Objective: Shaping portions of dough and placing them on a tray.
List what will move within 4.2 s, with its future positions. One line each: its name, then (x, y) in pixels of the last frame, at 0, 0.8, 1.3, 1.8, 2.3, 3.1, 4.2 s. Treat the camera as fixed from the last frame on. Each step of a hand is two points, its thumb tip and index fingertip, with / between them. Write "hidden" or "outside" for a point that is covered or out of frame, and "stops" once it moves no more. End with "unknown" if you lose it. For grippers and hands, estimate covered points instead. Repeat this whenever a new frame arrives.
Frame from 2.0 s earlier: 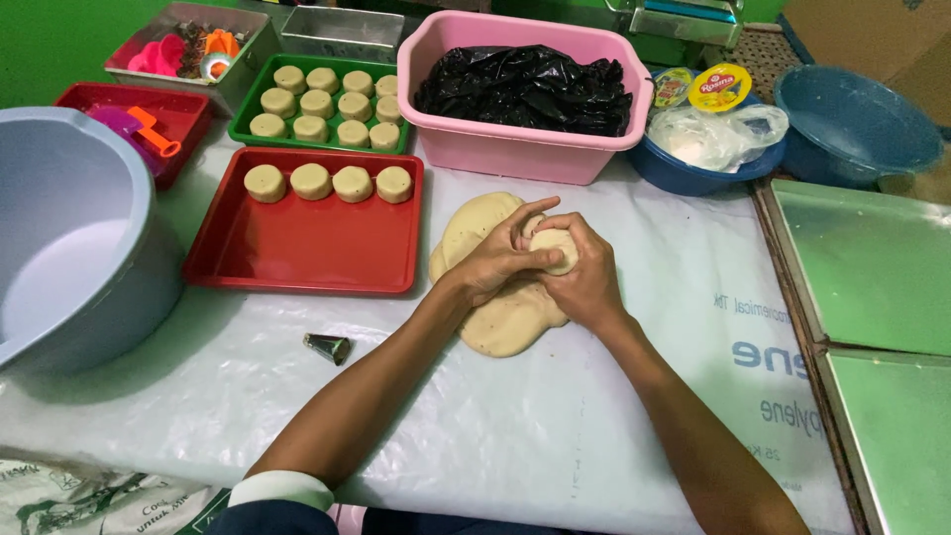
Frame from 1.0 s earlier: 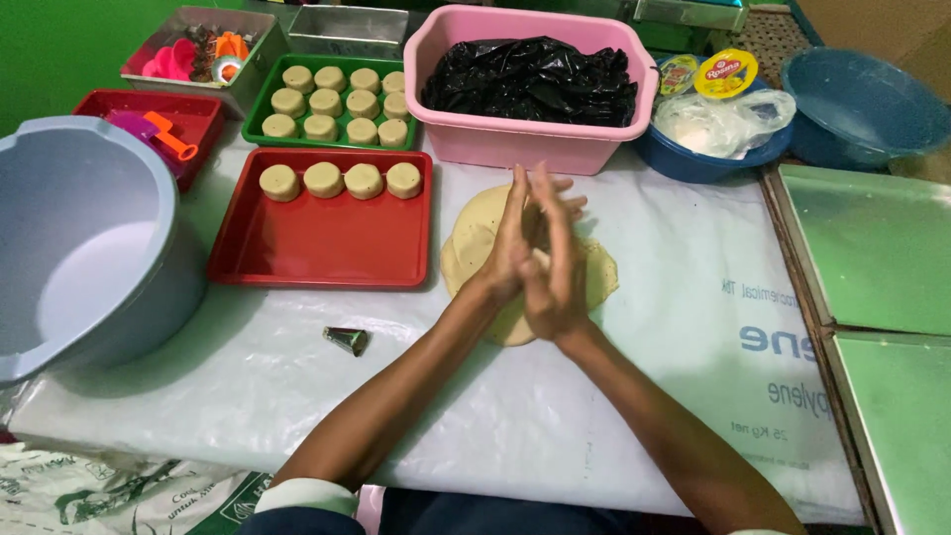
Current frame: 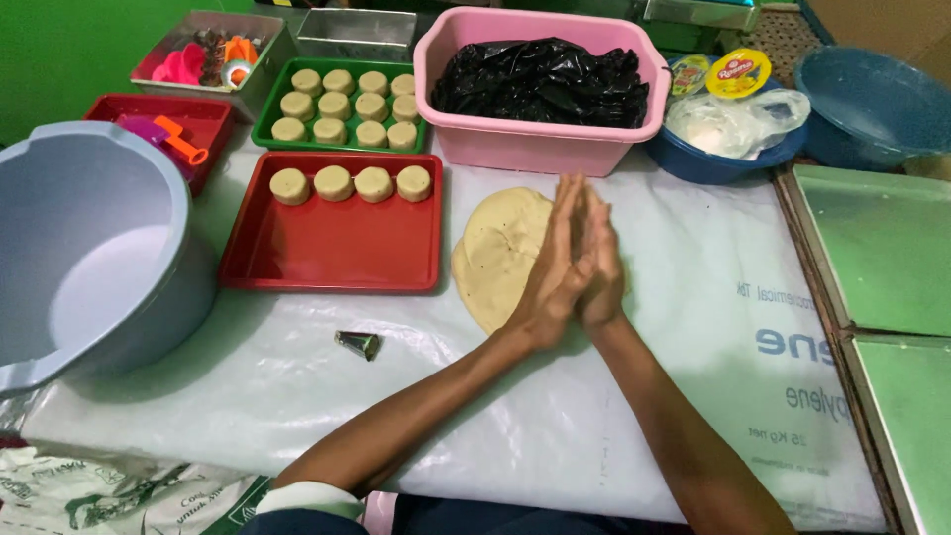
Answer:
small round dough portion: (542, 263) (582, 276) (558, 272) (537, 269) (534, 269) (529, 267) hidden
left hand: (597, 258)/(582, 176) (553, 221)/(540, 141) (578, 254)/(556, 167) (525, 219)/(500, 137) (589, 254)/(556, 154) (515, 211)/(487, 134) (550, 238)/(521, 154)
right hand: (591, 222)/(580, 179) (613, 224)/(617, 156) (620, 244)/(590, 176) (562, 277)/(537, 220) (582, 253)/(558, 228) (553, 260)/(523, 206) (567, 243)/(541, 213)

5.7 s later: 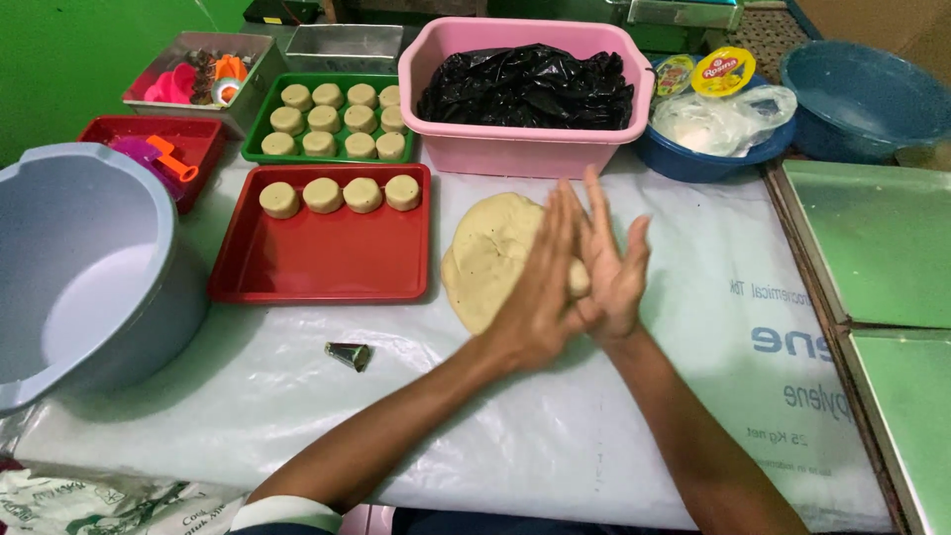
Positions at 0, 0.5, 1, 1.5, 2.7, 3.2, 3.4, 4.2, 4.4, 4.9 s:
small round dough portion: (576, 278) (584, 282) (592, 286) (600, 289) (532, 233) (536, 240) (540, 235) (535, 249) stops
left hand: (609, 304)/(573, 198) (551, 243)/(516, 177) (530, 238)/(511, 165) (614, 314)/(593, 233) (539, 234)/(508, 180) (542, 238)/(517, 191) (542, 242)/(514, 188) (545, 247)/(524, 194) (554, 260)/(531, 194) (544, 236)/(532, 198)
right hand: (652, 224)/(592, 171) (617, 250)/(548, 190) (563, 259)/(524, 228) (695, 217)/(638, 164) (505, 254)/(510, 200) (506, 257)/(500, 221) (515, 246)/(517, 226) (515, 266)/(508, 237) (515, 252)/(521, 233) (516, 260)/(516, 239)

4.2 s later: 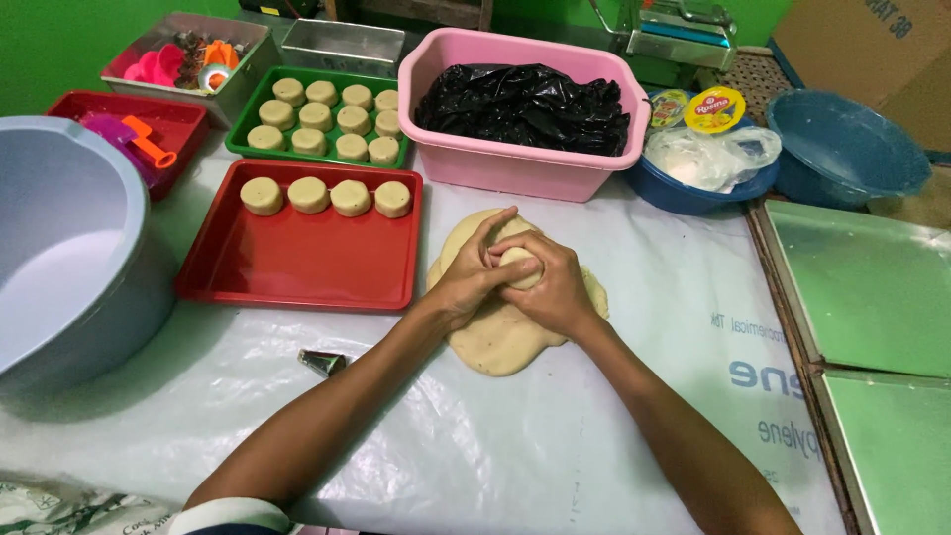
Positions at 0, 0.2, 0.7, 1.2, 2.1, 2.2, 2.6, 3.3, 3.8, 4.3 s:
small round dough portion: (520, 267) (526, 262) (526, 266) (505, 260) (498, 261) (496, 260) (495, 260) (496, 267) (501, 259) (508, 259)
left hand: (530, 267)/(511, 211) (539, 280)/(518, 212) (531, 256)/(519, 215) (518, 241)/(526, 225) (521, 254)/(523, 220) (529, 267)/(526, 221) (531, 283)/(518, 224) (496, 248)/(515, 219) (506, 234)/(506, 216) (525, 255)/(515, 214)
right hand: (499, 284)/(495, 255) (500, 270)/(508, 252) (501, 278)/(501, 257) (484, 280)/(490, 236) (497, 273)/(491, 241) (501, 271)/(492, 243) (511, 278)/(483, 241) (479, 282)/(480, 242) (485, 272)/(502, 242) (502, 282)/(493, 227)

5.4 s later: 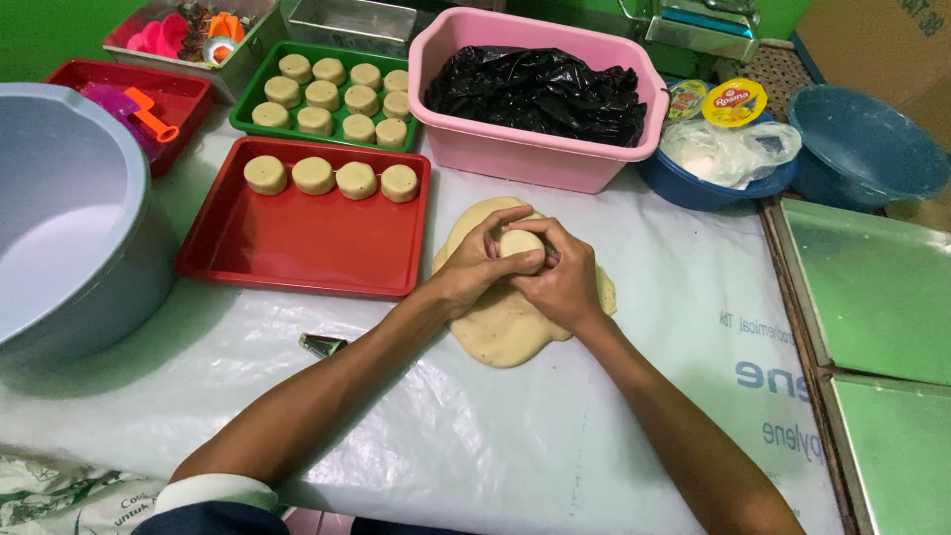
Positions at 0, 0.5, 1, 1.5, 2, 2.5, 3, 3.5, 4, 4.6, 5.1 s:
small round dough portion: (522, 250) (527, 261) (525, 258) (521, 261) (520, 261) (514, 253) (525, 261) (525, 264) (528, 261) (507, 239) (405, 165)
left hand: (543, 261)/(531, 209) (532, 244)/(532, 211) (544, 281)/(536, 213) (546, 285)/(542, 215) (545, 276)/(544, 217) (531, 245)/(533, 209) (533, 250)/(531, 208) (530, 245)/(533, 211) (537, 263)/(536, 211) (484, 220)/(494, 206) (518, 271)/(519, 253)
right hand: (505, 267)/(513, 230) (495, 270)/(515, 248) (506, 269)/(512, 242) (508, 274)/(504, 249) (507, 275)/(506, 249) (501, 278)/(499, 229) (506, 273)/(512, 237) (498, 274)/(508, 251) (502, 267)/(515, 247) (505, 258)/(502, 218) (410, 210)/(400, 137)

